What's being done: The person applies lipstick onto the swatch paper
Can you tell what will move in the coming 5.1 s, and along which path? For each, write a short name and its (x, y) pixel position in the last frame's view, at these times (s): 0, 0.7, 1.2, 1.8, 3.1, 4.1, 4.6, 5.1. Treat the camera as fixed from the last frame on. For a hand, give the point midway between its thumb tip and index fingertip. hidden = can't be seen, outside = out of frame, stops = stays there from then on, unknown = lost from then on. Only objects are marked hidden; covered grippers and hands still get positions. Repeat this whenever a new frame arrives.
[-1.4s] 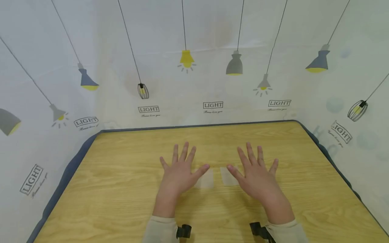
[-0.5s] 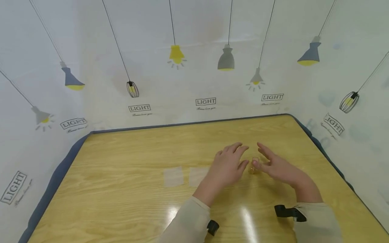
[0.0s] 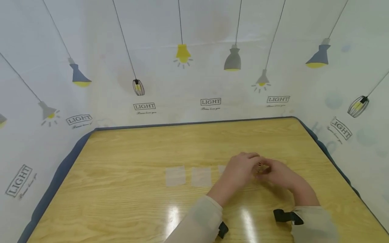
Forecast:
gold lipstick tube: (261, 169) (257, 169) (244, 157) (225, 164) (220, 168) (226, 165) stops
clear lipstick cap: (258, 166) (255, 163) (236, 151) (215, 162) (209, 167) (191, 158) (167, 158) (155, 166)
left hand: (259, 162) (254, 156) (236, 147) (216, 159) (209, 164) (192, 152) (173, 152) (162, 162)
right hand: (252, 167) (251, 168) (242, 157) (224, 165) (219, 170) (225, 165) stops

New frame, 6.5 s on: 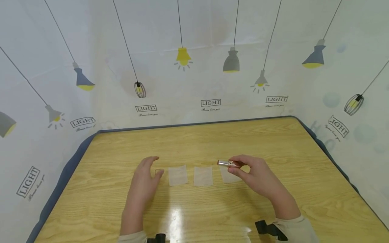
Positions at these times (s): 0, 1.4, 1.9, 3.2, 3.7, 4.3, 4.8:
left hand: (164, 161) (220, 155) (221, 157) (220, 156) (218, 156) (216, 159) (218, 159)

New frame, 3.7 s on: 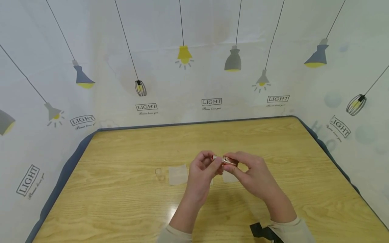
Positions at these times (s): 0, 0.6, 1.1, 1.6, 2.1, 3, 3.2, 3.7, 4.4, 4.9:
gold lipstick tube: (224, 160) (224, 161) (225, 161) (225, 161) (225, 162) (223, 161) (223, 161) (224, 161) (226, 157) (235, 153)
left hand: (219, 156) (218, 159) (220, 159) (221, 157) (219, 159) (220, 158) (221, 158) (221, 158) (218, 154) (223, 166)
right hand: (223, 162) (222, 164) (223, 164) (223, 163) (223, 163) (223, 163) (223, 163) (223, 163) (228, 157) (235, 152)

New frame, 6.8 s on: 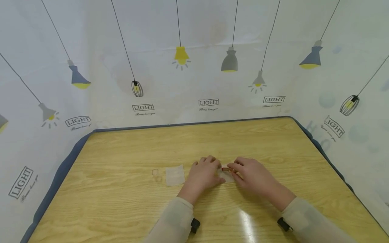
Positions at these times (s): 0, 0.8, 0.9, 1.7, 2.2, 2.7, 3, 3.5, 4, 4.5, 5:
gold lipstick tube: (230, 169) (227, 169) (227, 170) (227, 170) (229, 172) (234, 172) (236, 174) (242, 176) (243, 178) (247, 172) (243, 167)
right hand: (228, 169) (224, 168) (224, 168) (226, 169) (229, 171) (233, 171) (235, 172) (240, 174) (243, 175) (245, 171) (241, 165)

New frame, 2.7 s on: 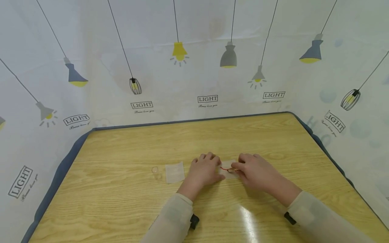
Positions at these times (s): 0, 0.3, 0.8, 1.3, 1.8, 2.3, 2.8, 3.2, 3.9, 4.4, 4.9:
gold lipstick tube: (233, 169) (236, 171) (241, 173) (243, 174) (246, 169) (243, 164) (234, 162) (222, 164) (209, 166) (206, 166) (206, 167)
left hand: (222, 168) (222, 168) (222, 168) (222, 168) (222, 167) (219, 162) (205, 174) (209, 189) (214, 187) (214, 187) (212, 190)
right hand: (233, 168) (235, 169) (240, 171) (242, 172) (245, 168) (241, 162) (232, 161) (221, 162) (209, 163) stops

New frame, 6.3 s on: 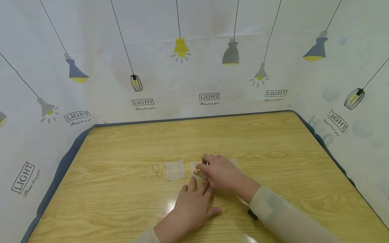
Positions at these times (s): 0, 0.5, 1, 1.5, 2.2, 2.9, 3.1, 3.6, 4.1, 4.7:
gold lipstick tube: (199, 170) (200, 170) (207, 167) (212, 166) (212, 164) (212, 160) (209, 160) (200, 160) (192, 161) (188, 163)
left hand: (217, 192) (217, 192) (217, 193) (217, 194) (217, 193) (217, 188) (213, 187) (196, 180) (189, 180) (191, 180)
right hand: (199, 169) (201, 168) (208, 165) (212, 164) (214, 161) (212, 157) (209, 157) (201, 157) (193, 158) (189, 159)

